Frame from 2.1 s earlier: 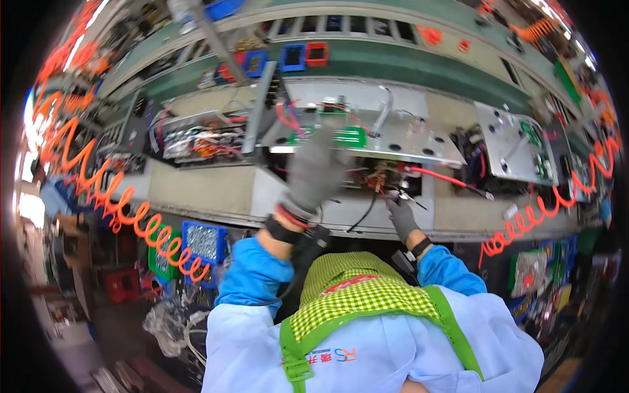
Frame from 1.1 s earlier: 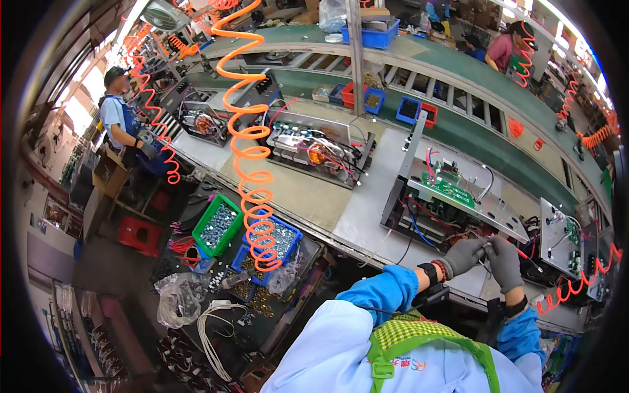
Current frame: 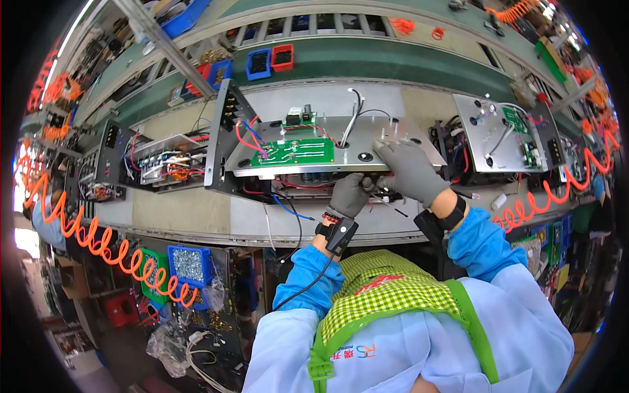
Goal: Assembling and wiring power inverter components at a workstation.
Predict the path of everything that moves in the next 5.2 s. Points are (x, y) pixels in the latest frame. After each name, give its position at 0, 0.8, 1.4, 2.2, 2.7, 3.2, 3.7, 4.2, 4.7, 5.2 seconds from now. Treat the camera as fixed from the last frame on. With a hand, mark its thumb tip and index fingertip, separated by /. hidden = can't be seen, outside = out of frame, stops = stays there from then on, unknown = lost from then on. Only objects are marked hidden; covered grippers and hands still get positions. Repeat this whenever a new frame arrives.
black sleeved cable with white connector: (371, 181) (367, 158) (368, 155) (372, 150) hidden hidden hidden hidden hidden hidden
black sleeved cable with white connector: hidden hidden hidden (354, 205) (343, 213) (336, 215) (341, 216) (362, 216) (343, 220) (340, 221)
left hand: (365, 173)/(371, 173) (369, 170)/(372, 173) (365, 176)/(368, 176) (353, 220)/(348, 215) (332, 230)/(331, 229) (325, 235)/(323, 234) (335, 237)/(333, 237) (350, 235)/(346, 235) (341, 240)/(342, 239) (335, 242)/(333, 241)
right hand: (384, 183)/(377, 146) (374, 171)/(372, 153) (373, 149)/(372, 144) (386, 128)/(381, 124) (371, 174)/(366, 133) (376, 170)/(357, 140) (379, 170)/(358, 145) stops

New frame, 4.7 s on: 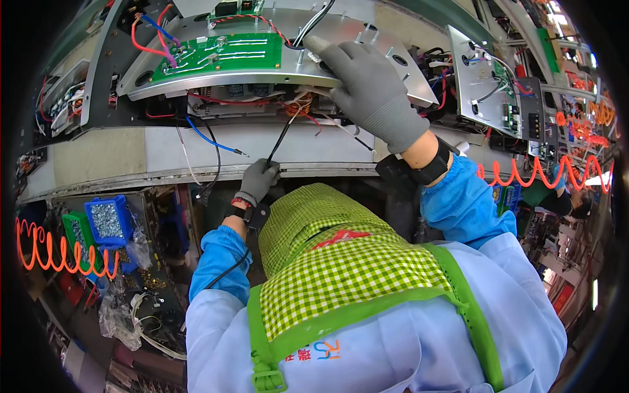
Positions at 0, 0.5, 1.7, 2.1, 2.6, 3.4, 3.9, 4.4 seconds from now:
black sleeved cable with white connector: (278, 143) (274, 145) (320, 142) (316, 143) (304, 142) (314, 149) (316, 148) (321, 152)
metal plate with green circuit board: (285, 54) (284, 57) (292, 58) (304, 55) (293, 63) (299, 65) stops
left hand: (275, 169)/(276, 168) (268, 172)/(265, 170) (337, 166)/(336, 164) (334, 170)/(333, 168) (325, 161)/(322, 162) (213, 188)/(215, 184) (110, 141)/(99, 126) (164, 129)/(162, 119)
right hand: (340, 83)/(312, 44) (338, 81)/(311, 45) (342, 78)/(318, 52) (341, 81)/(318, 51) (319, 80)/(299, 50) (334, 172)/(337, 169) stops

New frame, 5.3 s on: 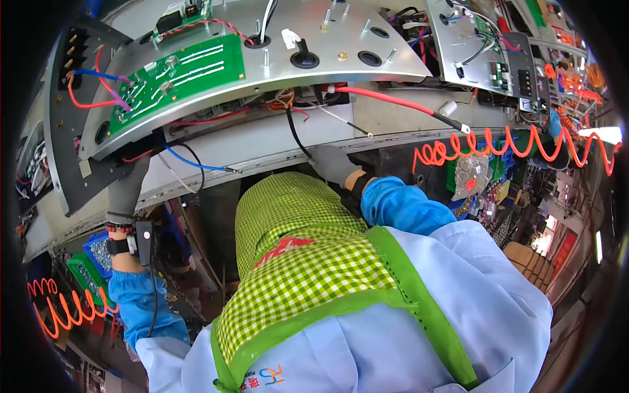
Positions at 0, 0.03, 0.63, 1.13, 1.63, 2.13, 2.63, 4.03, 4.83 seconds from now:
black sleeved cable with white connector: (296, 135) (297, 132) (298, 129) (297, 129) (302, 124) (311, 117) (312, 113) (319, 129) (289, 85)
left hand: (146, 154)/(141, 143) (148, 157)/(142, 147) (286, 173)/(284, 163) (300, 163)/(297, 153) (294, 172)/(290, 162) (294, 169)/(290, 159) (295, 171)/(290, 162) (289, 186)/(284, 167) (300, 50)/(301, 39)
right hand: (308, 162)/(313, 157) (310, 162)/(315, 157) (315, 152)/(315, 159) (325, 171)/(320, 165) (320, 156)/(320, 153) (319, 153)/(313, 147) (320, 157)/(320, 154) (303, 191)/(297, 175) (299, 70)/(293, 73)

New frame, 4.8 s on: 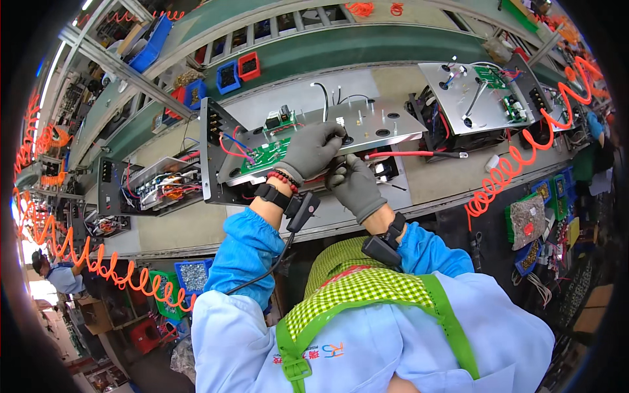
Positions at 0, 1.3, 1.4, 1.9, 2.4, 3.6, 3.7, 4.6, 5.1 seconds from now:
black sleeved cable with white connector: (340, 162) (335, 130) (327, 129) stops
thin black wire with connector: (292, 219) (292, 219) (292, 219) (292, 219) (263, 228) (219, 272) (224, 261) (259, 185) hidden
left hand: (340, 140)/(341, 134) (315, 113)/(319, 112) (297, 114)/(308, 112) (273, 218)/(263, 210) (267, 236)/(279, 248) (183, 339)/(172, 331) (153, 330)/(138, 320) (260, 192)/(271, 191) (261, 181)/(262, 174)
right hand: (348, 154)/(344, 156) (361, 187)/(367, 171) (362, 195)/(368, 176) (345, 221)/(339, 210) (303, 223)/(298, 214) (200, 329)/(192, 316) (189, 297)/(188, 289) (239, 172)/(233, 164) (255, 163)/(249, 161)

